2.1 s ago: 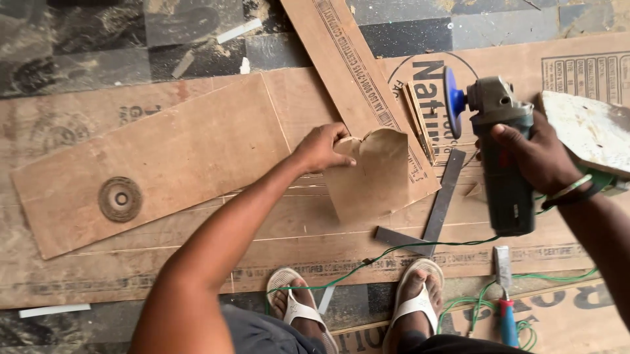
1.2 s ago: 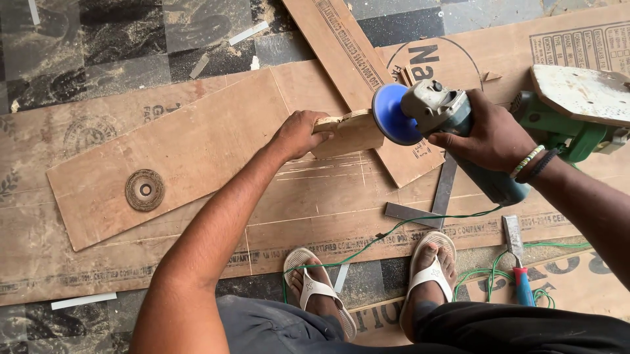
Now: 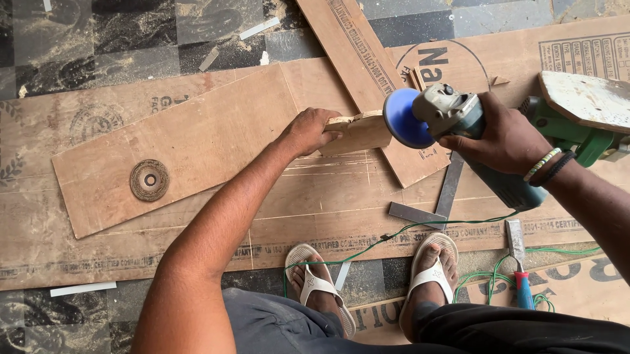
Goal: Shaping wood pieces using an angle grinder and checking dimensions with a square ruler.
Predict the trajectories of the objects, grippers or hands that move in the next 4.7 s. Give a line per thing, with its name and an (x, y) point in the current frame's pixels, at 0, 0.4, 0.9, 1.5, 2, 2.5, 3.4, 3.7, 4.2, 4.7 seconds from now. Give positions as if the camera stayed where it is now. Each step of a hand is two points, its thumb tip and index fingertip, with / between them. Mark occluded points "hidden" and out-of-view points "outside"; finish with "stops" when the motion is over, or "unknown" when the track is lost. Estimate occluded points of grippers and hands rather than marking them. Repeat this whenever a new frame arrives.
angle grinder with blue disc: (467, 136) (477, 137) (469, 138) (489, 137) (492, 137) (485, 138) (474, 143) (469, 142) (457, 139) (399, 143)
small plywood piece with scalloped end: (354, 134) (356, 132) (355, 134) (358, 133) (338, 126) (321, 161) (314, 165) (310, 156) (314, 153) (305, 157)
left hand: (342, 138)/(341, 126) (341, 137)/(341, 125) (341, 137)/(342, 125) (337, 139)/(335, 124) (322, 110)/(317, 113) (333, 123)/(318, 131) (325, 124)/(310, 135) (337, 140)/(320, 140) (302, 172)/(292, 159) (283, 170)/(280, 166)
right hand: (446, 145)/(469, 106) (456, 141)/(484, 111) (447, 145)/(471, 112) (465, 137)/(492, 107) (472, 136)/(500, 105) (464, 138)/(488, 107) (456, 144)/(477, 115) (449, 144)/(467, 119) (439, 149)/(462, 115) (385, 159)/(401, 116)

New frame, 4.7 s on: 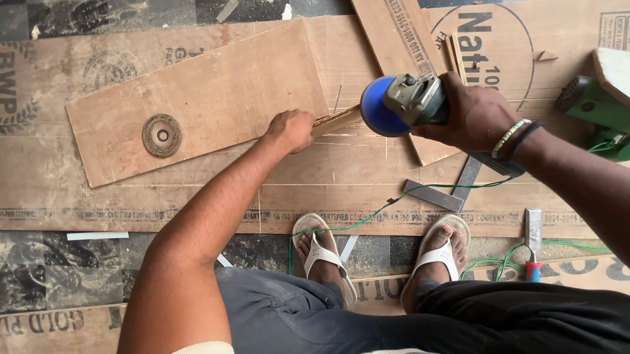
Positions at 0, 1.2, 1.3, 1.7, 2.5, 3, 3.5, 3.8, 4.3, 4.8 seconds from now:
angle grinder with blue disc: (438, 116) (434, 112) (432, 112) (416, 113) (483, 114) (492, 126) (492, 126) (497, 126) (479, 123) (398, 133)
small plywood piece with scalloped end: (330, 123) (328, 122) (329, 123) (325, 124) (336, 119) (318, 108) (299, 106) (299, 109) (303, 129) (303, 129)
left hand: (305, 135)/(303, 131) (303, 136)/(300, 131) (303, 136)/(300, 131) (303, 135)/(301, 132) (308, 136)/(304, 124) (287, 112)/(283, 92) (260, 105)/(263, 84) (264, 118)/(261, 87) (396, 172)/(392, 171) (420, 174)/(410, 165)
right hand: (420, 133)/(445, 84) (419, 133)/(442, 86) (416, 135)/(438, 87) (406, 138)/(422, 93) (461, 126)/(498, 85) (467, 136)/(505, 99) (467, 138)/(507, 102) (471, 135)/(514, 101) (463, 118)/(482, 105) (416, 125)/(415, 111)

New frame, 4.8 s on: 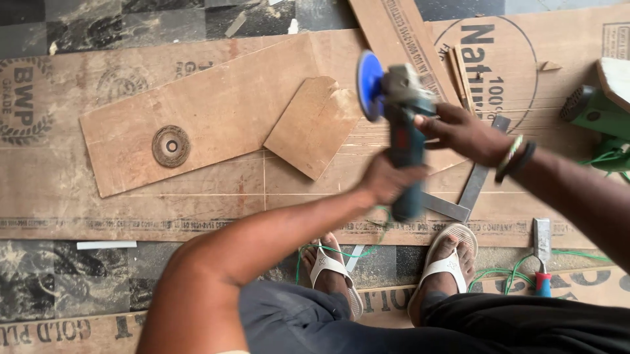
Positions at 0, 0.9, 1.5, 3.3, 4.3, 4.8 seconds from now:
angle grinder with blue disc: (404, 133) (223, 209) (228, 212) hidden (252, 236) (252, 236)
chisel with red and blue handle: (542, 265) (542, 266) (543, 246) hidden hidden hidden
left hand: (426, 172)/(416, 165) (249, 235)/(220, 238) (256, 241)/(223, 242) (187, 132)/(124, 125) (245, 13)/(185, 1) (329, 66)/(316, 71)
right hand: (422, 123)/(421, 112) (520, 260)/(546, 235) (533, 251)/(563, 238) unknown

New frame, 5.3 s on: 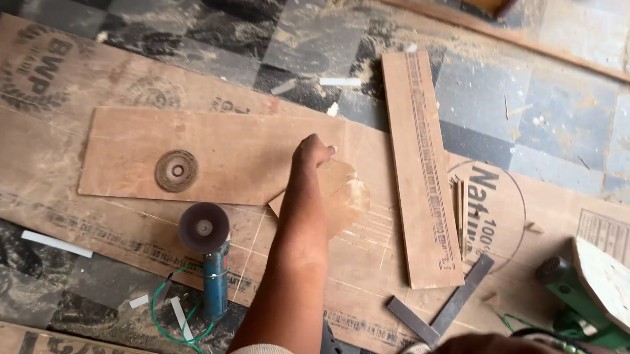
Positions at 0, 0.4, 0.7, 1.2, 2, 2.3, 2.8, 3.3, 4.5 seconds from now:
plywood strip with printed band: (421, 167) (421, 167) (397, 169) (407, 171) (402, 170) (403, 175) (403, 171) (422, 168) (349, 176)
left hand: (334, 150)/(317, 146) (336, 163)/(321, 154) (287, 126)/(252, 110) (337, 173)/(321, 169) (405, 236)/(390, 244) (448, 242)/(431, 243) (420, 254)/(392, 242) (416, 216)/(417, 228) (368, 239)/(353, 239)
right hand: outside/(415, 340) (426, 248)/(437, 229) (421, 262)/(445, 260) (430, 262)/(449, 265) (429, 250)/(438, 255) (426, 251)/(429, 255) (420, 270)/(431, 272) (462, 252)/(459, 257) (406, 275)/(400, 282)

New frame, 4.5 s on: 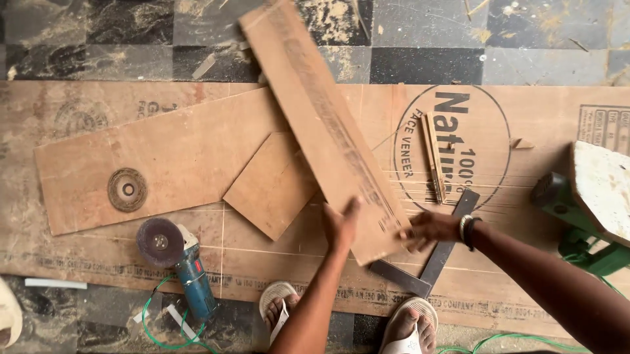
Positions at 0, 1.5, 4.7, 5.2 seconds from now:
plywood strip with printed band: (325, 133) (418, 106) (418, 96) (418, 96)
metal try square: (435, 264) (501, 297) hidden outside
left hand: (358, 196)/(345, 196) (434, 181)/(391, 151) (344, 218)/(324, 194) (414, 238)/(366, 201)
right hand: (399, 230)/(398, 235) (492, 292)/(503, 290) unknown

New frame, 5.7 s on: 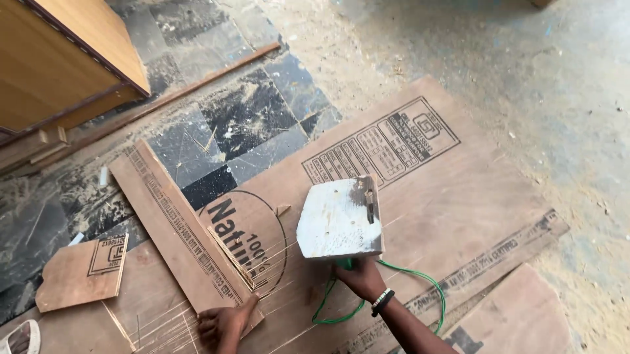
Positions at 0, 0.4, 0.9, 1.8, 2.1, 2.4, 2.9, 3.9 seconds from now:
plywood strip with printed band: (184, 236) (263, 228) (343, 174) (361, 220) stops
green circular saw with white base plate: (341, 222) (423, 213) (478, 205) (507, 218) (507, 218) (507, 218) (480, 208) (472, 246)
long pale plywood plank: hidden hidden hidden (302, 195) (306, 213) (305, 211) (294, 198) (244, 287)
left hand: (257, 293)/(197, 316) (315, 313)/(251, 306) (407, 255)/(349, 251) (373, 258)/(366, 253) (326, 253)/(299, 219) (315, 251)/(290, 219) (314, 230)/(284, 209) (222, 285)/(192, 271)
right hand: (334, 268)/(337, 253) (428, 255)/(431, 246) (487, 236)/(494, 229) (470, 270)/(474, 260) (518, 303)/(521, 296) (573, 275)/(559, 256) (511, 221)/(505, 222) (481, 262)/(477, 259)

